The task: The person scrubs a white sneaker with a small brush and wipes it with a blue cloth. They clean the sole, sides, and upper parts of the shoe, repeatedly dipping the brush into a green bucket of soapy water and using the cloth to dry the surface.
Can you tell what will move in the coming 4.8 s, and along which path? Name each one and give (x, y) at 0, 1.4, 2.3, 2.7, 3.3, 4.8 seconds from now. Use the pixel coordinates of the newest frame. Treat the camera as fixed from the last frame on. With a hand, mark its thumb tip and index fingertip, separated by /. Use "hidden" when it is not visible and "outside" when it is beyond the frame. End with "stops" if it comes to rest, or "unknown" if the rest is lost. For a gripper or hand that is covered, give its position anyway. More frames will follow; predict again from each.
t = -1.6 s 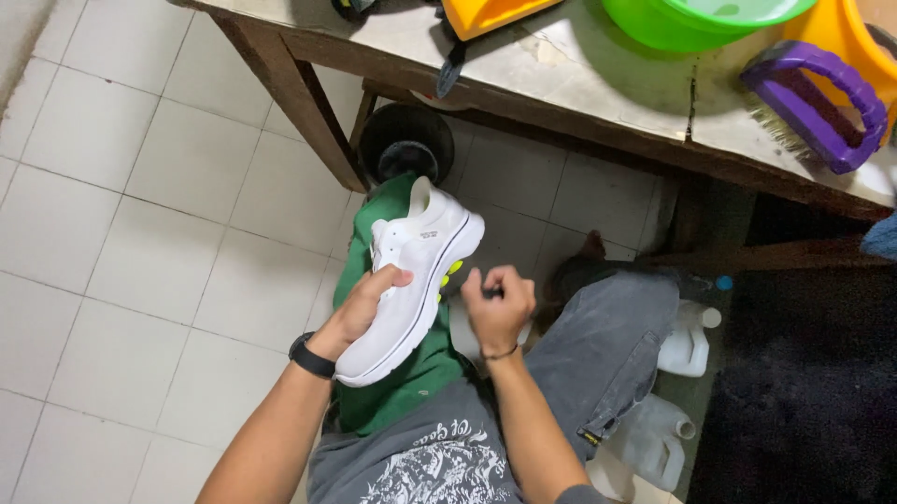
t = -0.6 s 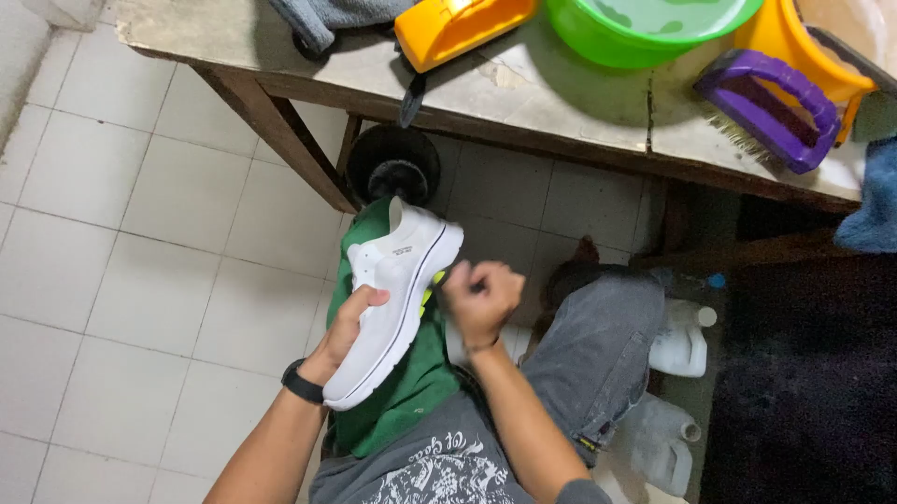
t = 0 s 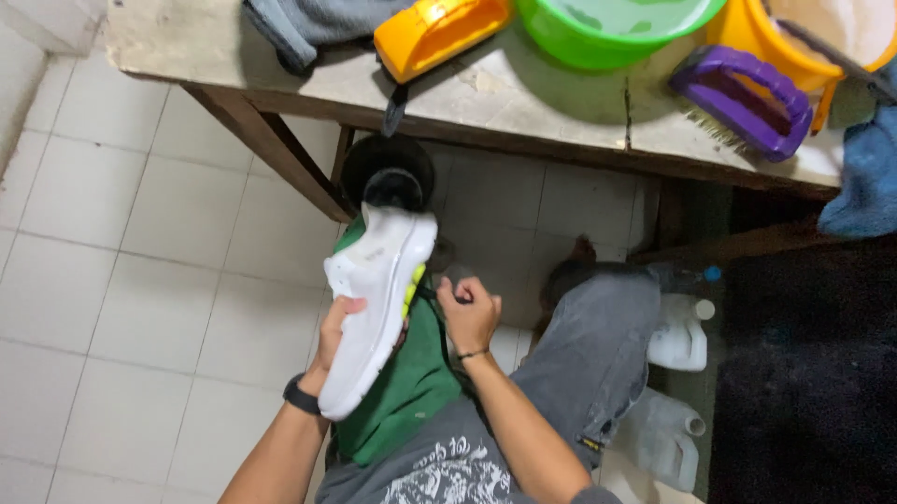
small black brush: (442, 290) (448, 288) (462, 261) (460, 257) (485, 235) (456, 262)
left hand: (378, 290)/(402, 296) (375, 294)/(400, 301) (381, 290)/(405, 296) (371, 287)/(397, 301) (367, 310)/(397, 301) (360, 316)/(383, 321)
right hand: (446, 276)/(461, 295) (447, 265)/(462, 286) (459, 248)/(473, 265) (469, 247)/(475, 263) (487, 230)/(494, 242) (455, 230)/(468, 242)

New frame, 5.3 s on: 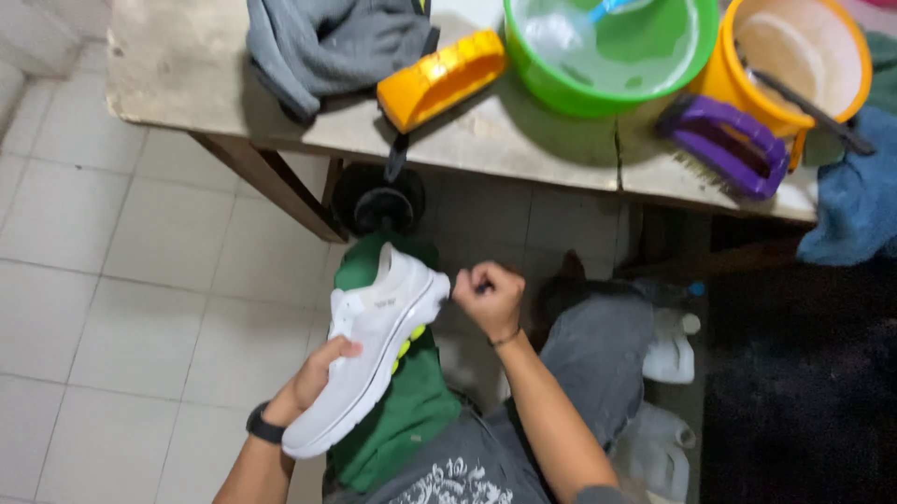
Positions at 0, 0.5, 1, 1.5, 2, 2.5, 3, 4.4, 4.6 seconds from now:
white sneaker with lime sole pads: (369, 350) (376, 368) (377, 351) (418, 383) (418, 422) (411, 392) (413, 391) (421, 387) (400, 395)
small black brush: (467, 291) (465, 306) (673, 256) (846, 97) stops
blue cloth: (851, 203) (851, 203) (851, 203) (869, 193) (502, 314) (492, 353) (483, 369) (472, 389) (510, 358)
left hand: (357, 356)/(381, 347) (369, 362)/(394, 357) (393, 355)/(422, 347) (421, 389)/(473, 397) (426, 390)/(476, 427) (387, 375)/(449, 392) (391, 372)/(451, 407) (398, 382)/(449, 389) (364, 385)/(448, 407)
right hand: (465, 281)/(479, 294) (467, 295)/(477, 310) (694, 277)/(698, 278) outside (489, 404)/(473, 342) (501, 393)/(498, 367) (478, 401)/(473, 367) (472, 409)/(469, 398) (504, 371)/(496, 361)

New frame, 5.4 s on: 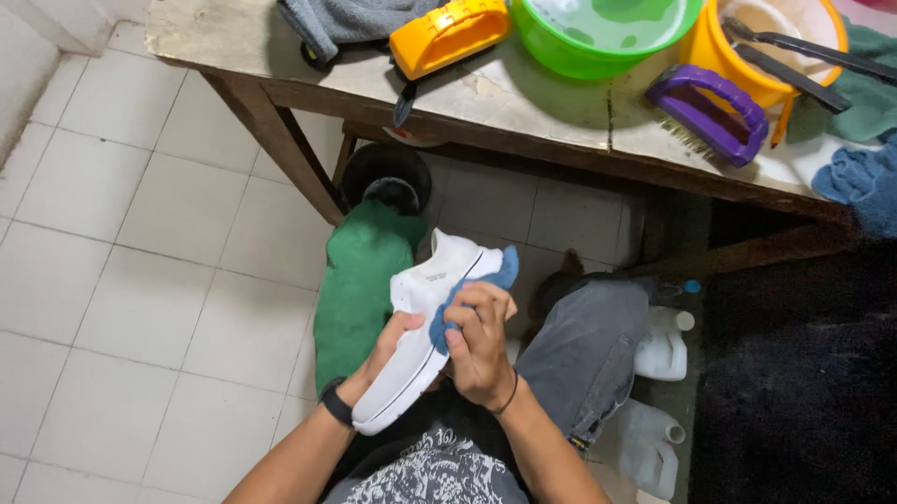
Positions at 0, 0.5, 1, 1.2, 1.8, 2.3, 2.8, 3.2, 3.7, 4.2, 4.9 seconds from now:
white sneaker with lime sole pads: (423, 329) (442, 309) (435, 340) (424, 348) (486, 269) (437, 253) (383, 254) (367, 262) (380, 265) (398, 265) (402, 261)
small black brush: (785, 73) (785, 73) (785, 73) (785, 73) (785, 73) (785, 73) (781, 55) (854, 50) (823, 69) (825, 57) outside
blue cloth: (472, 297) (476, 346) (485, 321) (522, 280) (484, 306) (712, 244) outside stops
left hand: (417, 316)/(437, 348) (450, 290)/(455, 309) (431, 343)/(445, 342) (413, 362)/(439, 320) (476, 328)/(455, 249) (467, 304)/(411, 232) (437, 302)/(333, 221) (416, 308)/(317, 218) (436, 304)/(372, 226) (440, 304)/(385, 224) (443, 299)/(395, 220)
right hand: (454, 333)/(445, 323) (461, 336)/(458, 328) (491, 314)/(484, 313) (533, 259)/(534, 261) (502, 307)/(549, 263) (805, 243)/(865, 246) (823, 44)/(828, 55) (883, 73)/(877, 68) (851, 124)/(857, 104) (879, 86)/(876, 82) outside

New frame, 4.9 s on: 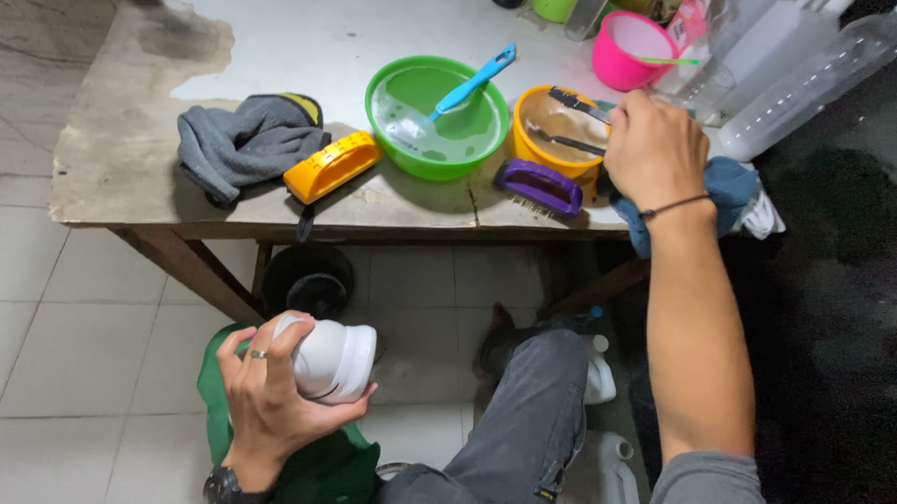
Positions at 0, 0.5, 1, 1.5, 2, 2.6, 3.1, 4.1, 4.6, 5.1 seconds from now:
white sneaker with lime sole pads: (322, 361) (313, 354) (324, 371) (343, 379) (337, 378) (324, 410) (327, 399) (347, 374) (344, 357) (344, 353)
small black brush: (586, 108) (583, 146) (446, 326) (413, 390) (401, 408) (404, 408) (413, 407) (456, 370) (411, 374) (418, 369)
left hand: (368, 386)/(308, 327) (375, 385)/(294, 320) (389, 395)/(359, 322) (407, 418)/(379, 346) (405, 434)/(381, 365) (362, 464)/(354, 437) (379, 462)/(372, 396) (413, 409)/(380, 338) (410, 384)/(369, 312) (426, 384)/(393, 305)
right hand: (616, 112)/(624, 125) (611, 173)/(604, 162) (461, 318)/(461, 322) (416, 347)/(443, 364) (412, 361)/(434, 380) (389, 387)/(422, 396) (401, 387)/(432, 400) (443, 348)/(463, 371) (427, 332)/(446, 360) (429, 332)/(449, 357)

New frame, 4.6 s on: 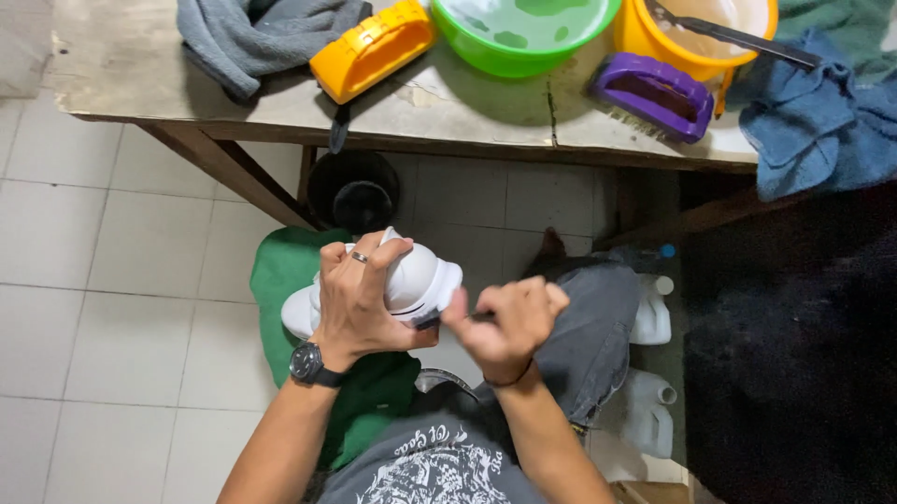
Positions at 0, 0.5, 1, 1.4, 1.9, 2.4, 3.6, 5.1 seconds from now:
white sneaker with lime sole pads: (378, 291) (380, 285) (383, 291) (380, 300) (372, 348) (370, 361) (362, 340) (397, 322)
small black brush: (451, 316) (459, 310) (466, 298) (471, 321) (464, 371) (447, 357) (456, 340) (748, 44)
blue cloth: (810, 123) (810, 123) (810, 123) (810, 123) (810, 123) (810, 123) (810, 123) (475, 282)
left hand: (450, 324)/(407, 244) (468, 326)/(436, 236) (467, 318)/(445, 235) (465, 333)/(438, 262) (417, 395)/(403, 393) (370, 407)/(379, 425) (414, 412)/(346, 359) (457, 358)/(407, 293)
right hand: (474, 272)/(493, 305) (476, 269)/(496, 300) (479, 273)/(499, 299) (485, 274)/(507, 300) (452, 318)/(475, 333) (429, 332)/(456, 334) (454, 302)/(474, 324) (495, 293)/(471, 272)

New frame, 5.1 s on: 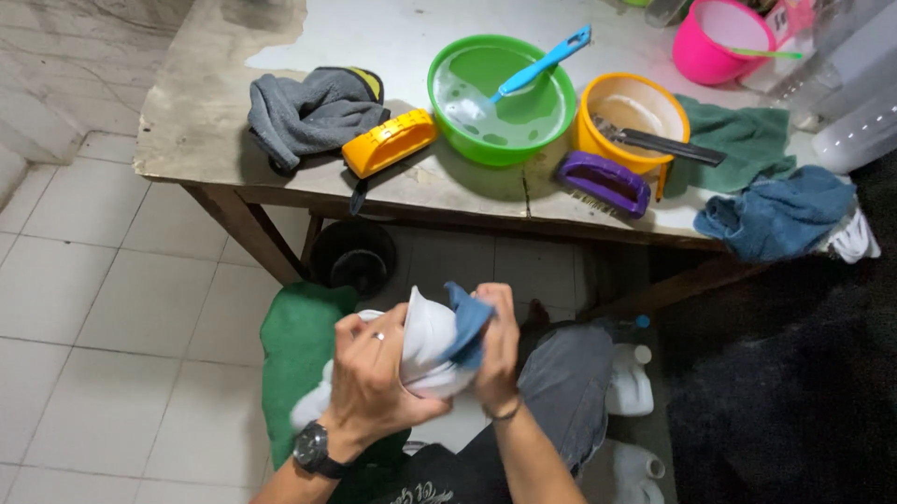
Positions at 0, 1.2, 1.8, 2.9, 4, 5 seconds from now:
white sneaker with lime sole pads: (399, 353) (404, 381) (407, 354) (366, 316) (348, 314) (369, 333)
small black brush: (664, 148) (664, 148) (664, 148) (664, 148) (639, 148) (459, 346)
blue cloth: (468, 325) hidden (459, 364) (766, 206) stops
left hand: (450, 388)/(410, 327) (393, 411)/(392, 342) (406, 338)/(404, 283) (409, 341)/(404, 274) (405, 333)/(390, 267) (416, 372)/(421, 300)
right hand: (485, 330)/(465, 314) (473, 357)/(454, 364) (406, 412)/(447, 369) (704, 116)/(706, 116) (663, 203)/(659, 181) (475, 305)/(496, 333)

